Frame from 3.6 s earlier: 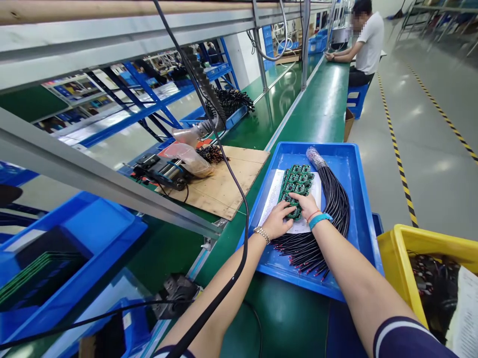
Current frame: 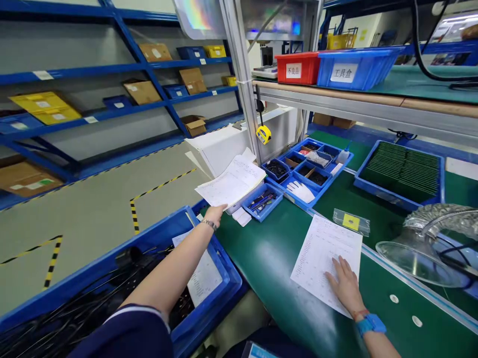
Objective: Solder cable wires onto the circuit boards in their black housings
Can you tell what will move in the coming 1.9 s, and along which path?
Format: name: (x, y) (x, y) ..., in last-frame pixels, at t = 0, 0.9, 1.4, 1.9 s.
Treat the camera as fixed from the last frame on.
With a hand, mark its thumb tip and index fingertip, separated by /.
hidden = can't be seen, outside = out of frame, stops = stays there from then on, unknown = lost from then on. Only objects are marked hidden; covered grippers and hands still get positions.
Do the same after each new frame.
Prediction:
handwritten paper form set: (327, 263) (329, 263) (328, 261) (338, 234)
thick stack of paper forms: (232, 183) (235, 178) (212, 163) (344, 303)
left hand: (226, 200)/(227, 202) (219, 187)/(222, 189) (198, 178)/(194, 168) (303, 310)/(297, 285)
right hand: (330, 274)/(334, 261) (333, 319)/(335, 305) (324, 318)/(324, 300) (374, 337)/(365, 302)

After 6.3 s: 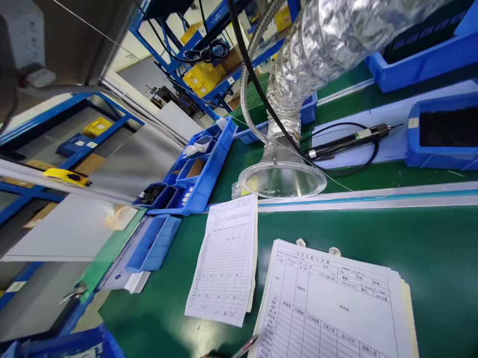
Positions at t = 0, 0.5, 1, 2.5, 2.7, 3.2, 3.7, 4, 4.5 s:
thick stack of paper forms: (332, 313) (332, 313) (332, 313) outside outside outside outside outside outside
single printed paper form: (335, 313) (335, 313) (335, 313) outside outside outside outside outside outside
pen with red end: hidden (244, 338) (211, 354) outside outside (360, 335) hidden outside outside

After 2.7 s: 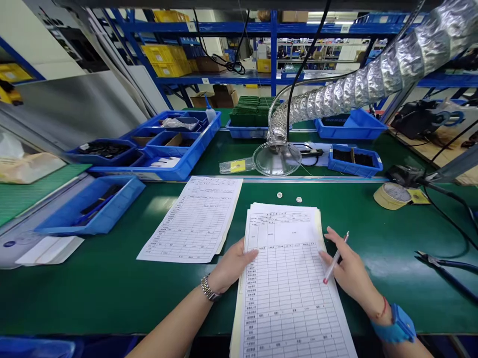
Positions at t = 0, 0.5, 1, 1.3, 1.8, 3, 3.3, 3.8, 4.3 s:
thick stack of paper forms: (290, 283) (294, 273) (297, 278) (295, 280) (295, 279) (290, 280) (286, 282) (295, 283) (291, 273)
single printed paper form: (293, 281) (296, 273) (302, 278) (301, 280) (299, 278) (295, 279) (294, 272) (306, 273) (388, 255)
pen with red end: (336, 258) (310, 227) (346, 234) (327, 230) (324, 231) (315, 231) (351, 239) (368, 271) (423, 237)
left hand: (260, 250)/(262, 238) (251, 240)/(243, 218) (255, 222)/(257, 217) (255, 222)/(256, 217) (255, 221)/(256, 217) (258, 229)/(258, 218) (254, 224)/(254, 213) (256, 227)/(254, 214) (249, 223)/(245, 207)
right hand: (324, 252)/(323, 237) (303, 226)/(300, 218) (327, 219)/(316, 212) (306, 223)/(302, 221) (302, 226)/(301, 224) (297, 228)/(297, 231) (334, 223)/(330, 218) (332, 249)/(329, 252) (402, 230)/(409, 224)

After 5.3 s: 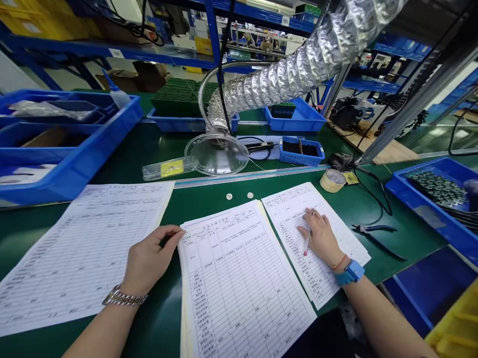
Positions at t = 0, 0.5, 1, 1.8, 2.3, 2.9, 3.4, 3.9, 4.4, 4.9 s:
thick stack of paper forms: (239, 283) (237, 281) (239, 281) (239, 281) (242, 284) (239, 287) (242, 294) (242, 295) (246, 296) (252, 288)
single printed paper form: (314, 239) (315, 240) (317, 240) (315, 235) (314, 236) (310, 230) stops
pen with red end: (308, 237) (308, 237) (307, 238) (305, 231) (305, 230) (326, 190) (318, 202) (306, 217) (287, 241) (291, 238)
roll of masking tape: (332, 180) (332, 180) (332, 180) (332, 180) (332, 180) (331, 171) (319, 171) stops
left hand: (182, 233)/(180, 230) (187, 234)/(182, 231) (192, 233)/(190, 235) (195, 234)/(192, 231) (192, 237)/(195, 231) (192, 237)/(198, 231) (187, 235)/(189, 233) (185, 234)/(187, 234) stops
right hand: (300, 227)/(302, 219) (300, 227)/(302, 219) (300, 228)/(302, 219) (298, 223)/(300, 215) (298, 224)/(300, 216) (325, 183)/(329, 173) unknown

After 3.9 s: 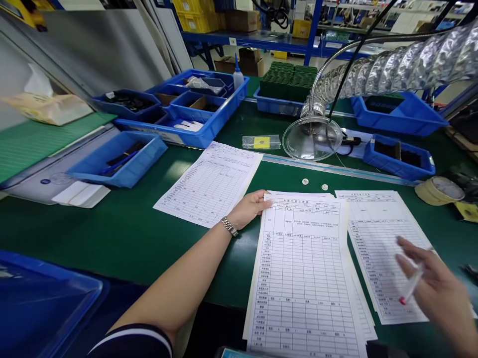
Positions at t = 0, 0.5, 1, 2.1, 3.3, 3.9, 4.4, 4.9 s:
pen with red end: (393, 237) (372, 252) stops

